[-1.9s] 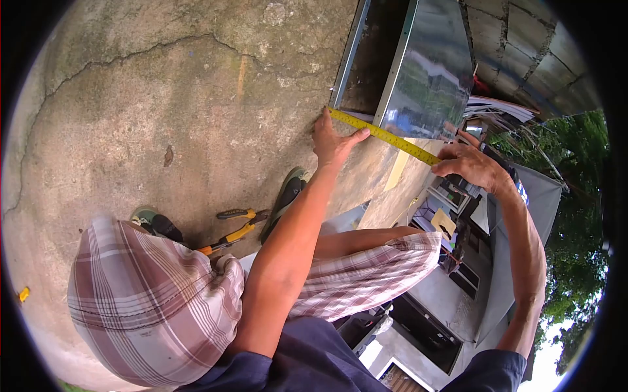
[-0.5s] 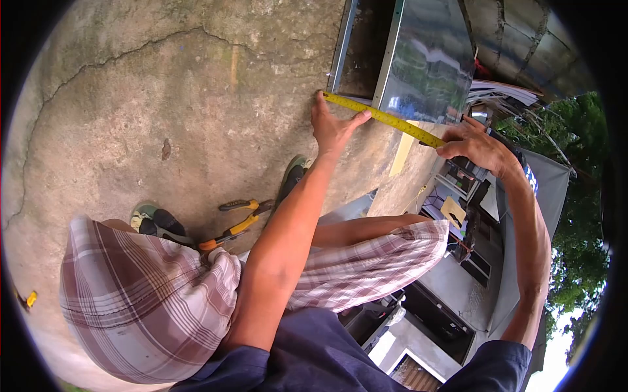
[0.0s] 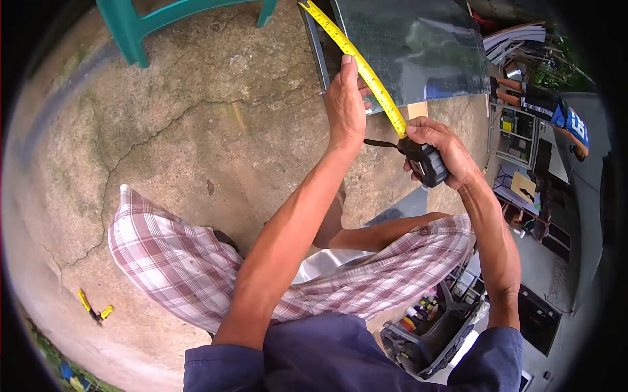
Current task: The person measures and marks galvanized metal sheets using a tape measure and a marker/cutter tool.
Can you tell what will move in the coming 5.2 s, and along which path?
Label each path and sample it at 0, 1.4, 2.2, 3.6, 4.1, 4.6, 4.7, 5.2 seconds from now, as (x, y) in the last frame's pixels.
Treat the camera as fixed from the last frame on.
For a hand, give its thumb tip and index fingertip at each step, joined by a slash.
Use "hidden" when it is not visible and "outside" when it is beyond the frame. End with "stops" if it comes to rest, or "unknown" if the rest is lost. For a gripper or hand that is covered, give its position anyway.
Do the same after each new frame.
yellow tape measure with black and red case: (426, 163) (329, 152) (344, 161) (514, 329) (515, 289) (466, 160) (447, 161) (407, 142)
metal scribing tool with orange handle: hidden (262, 247) (507, 184) (515, 344) (527, 322) (484, 172) (452, 167) (407, 153)
left hand: (342, 59)/(359, 69) (353, 104)/(353, 110) (367, 123)/(365, 125) (541, 261)/(529, 261) (510, 221)/(498, 222) outside outside outside
right hand: (411, 129)/(407, 136) (268, 249)/(267, 245) (501, 168)/(500, 154) (529, 341)/(509, 331) (553, 275)/(522, 294) (483, 153)/(443, 155) (449, 161)/(415, 160) (402, 151)/(381, 142)

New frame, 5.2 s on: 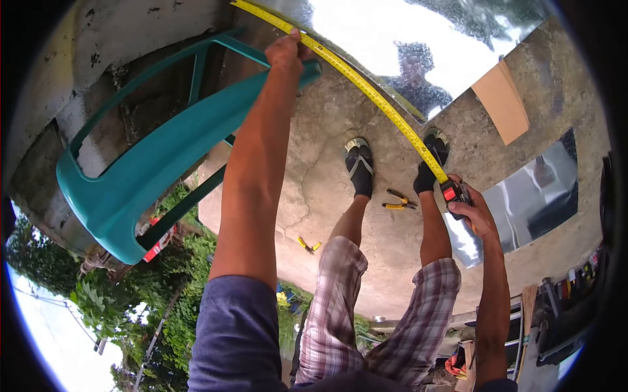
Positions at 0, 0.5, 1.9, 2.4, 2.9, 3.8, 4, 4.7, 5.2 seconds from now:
yellow tape measure with black and red case: (455, 198) (455, 188) (458, 209) (416, 370) (380, 377) (429, 231) (426, 226) (421, 216) (421, 216)
metal scribing tool with orange handle: (468, 199) (468, 189) (473, 210) (408, 362) (367, 378) (420, 225) (419, 222) (414, 218) (414, 217)
left hand: (296, 30)/(299, 34) (296, 29)/(300, 35) (280, 34)/(286, 39) (518, 238)/(508, 238) (487, 294)/(484, 291) (464, 246)/(465, 242) (461, 242)/(462, 237) stops
right hand: (452, 205)/(451, 178) (453, 195)/(451, 170) (464, 233)/(467, 196) (401, 369)/(407, 347) (376, 379)/(375, 359) (432, 227)/(424, 215) (429, 226)/(422, 213) (426, 219)/(420, 210) (426, 219)/(418, 208)

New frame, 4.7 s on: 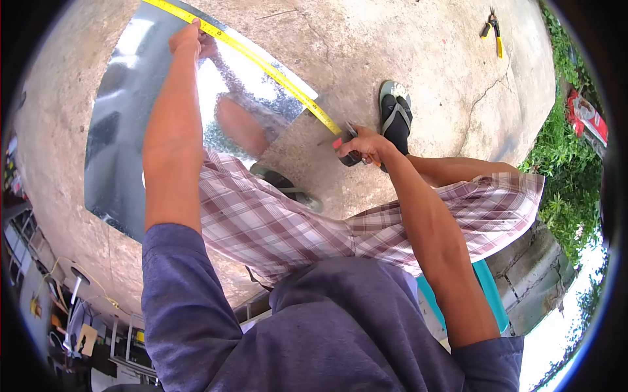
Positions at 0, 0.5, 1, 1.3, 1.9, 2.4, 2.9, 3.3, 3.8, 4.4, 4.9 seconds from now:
yellow tape measure with black and red case: (347, 148) (347, 147) (345, 146) (343, 144) (345, 141) (350, 143) (350, 144) (349, 143) (346, 141) (305, 88) (294, 49)
metal scribing tool with orange handle: (356, 137) (357, 138) (355, 136) (354, 134) (356, 132) (358, 133) (357, 131) (355, 129) (355, 135) (325, 84) (303, 13)
left hand: (198, 20)/(200, 29) (202, 20)/(201, 29) (202, 20)/(202, 29) (201, 20)/(200, 29) (206, 21)/(205, 30) (208, 20)/(207, 27) (207, 21)/(204, 27) (206, 21)/(204, 27) (205, 23)/(203, 31) (259, 3)/(257, 15) (275, 9)/(283, 15)
right hand: (340, 154)/(344, 141) (340, 152)/(345, 140) (337, 151)/(342, 136) (337, 149)/(341, 134) (339, 149)/(344, 135) (342, 147)/(349, 139) (342, 147)/(351, 142) (342, 147)/(352, 142) (338, 147)/(345, 137) (289, 86)/(296, 75) (277, 31)/(309, 25)

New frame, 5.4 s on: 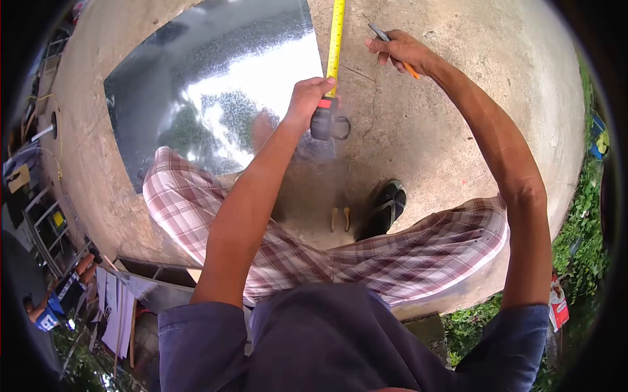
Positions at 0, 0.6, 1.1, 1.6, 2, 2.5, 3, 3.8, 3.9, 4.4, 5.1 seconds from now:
yellow tape measure with black and red case: (323, 119) (321, 216) (329, 210) (331, 211) (329, 212) (329, 212) (337, 208) (331, 206) (330, 207) (329, 207) (335, 206)
metal scribing tool with orange handle: (391, 47) (305, 79) (313, 97) (311, 97) (313, 98) (313, 100) (313, 98) (312, 98) (311, 99) (317, 98) hidden
left hand: (332, 82)/(334, 89) (313, 187)/(317, 189) (325, 181)/(326, 182) (326, 180)/(328, 182) (325, 176)/(327, 180) (325, 178)/(327, 181) (327, 175)/(327, 178) (325, 169)/(326, 175) (324, 166)/(327, 175) (323, 162)/(330, 181) (323, 163)/(328, 180)
right hand: (366, 45)/(378, 54) (298, 94)/(307, 91) (315, 108)/(317, 105) (320, 109)/(321, 104) (316, 111)/(318, 103) (315, 112)/(317, 104) (316, 111)/(318, 101) (316, 110)/(320, 103) (315, 109)/(319, 101) (314, 110)/(318, 98) (312, 112)/(315, 104)

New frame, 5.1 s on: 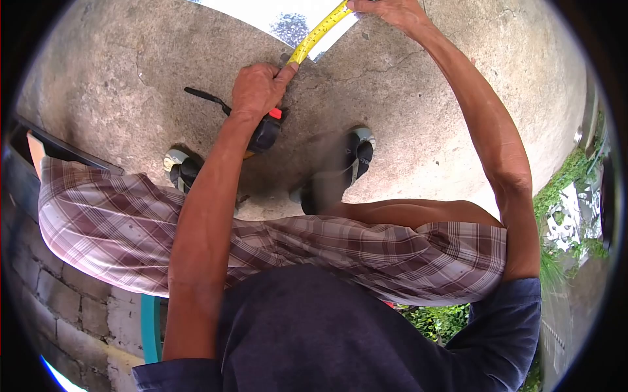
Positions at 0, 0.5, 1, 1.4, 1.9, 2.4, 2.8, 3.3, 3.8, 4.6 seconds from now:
yellow tape measure with black and red case: (266, 131) (267, 131) (269, 131) (275, 131) (278, 135) (274, 130) (282, 122) (288, 112) (262, 102) (269, 105)
left hand: (296, 66)/(279, 90) (296, 66)/(279, 90) (296, 67)/(278, 88) (295, 67)/(277, 87) (302, 74)/(283, 89) (298, 72)/(284, 91) (297, 85)/(267, 80) (305, 107)/(270, 85) (283, 75)/(270, 82) (287, 70)/(271, 73)

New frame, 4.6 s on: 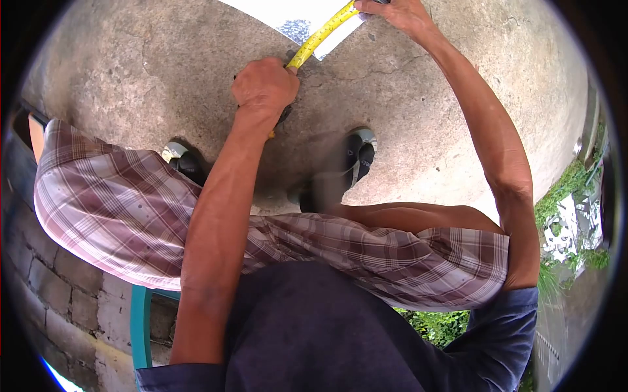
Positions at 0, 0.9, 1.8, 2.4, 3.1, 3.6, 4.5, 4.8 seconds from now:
yellow tape measure with black and red case: (275, 103) (277, 107) (278, 109) (283, 109) (303, 107) (306, 107) (309, 104) (310, 104)
metal scribing tool with orange handle: (379, 2) (377, 2) outside outside outside outside (384, 14) (384, 14)
left hand: (295, 70)/(277, 72) (295, 71)/(278, 74) (304, 61)/(278, 71) (307, 58)/(280, 70) (303, 62)/(279, 62) (304, 42)/(346, 15) stops
right hand: (363, 5)/(372, 3) (360, 5)/(372, 4) (360, 4)/(372, 3) (363, 3)/(375, 3) (362, 3)/(374, 3) (362, 5)/(373, 3) (393, 20)/(397, 20) (395, 19)/(397, 16)

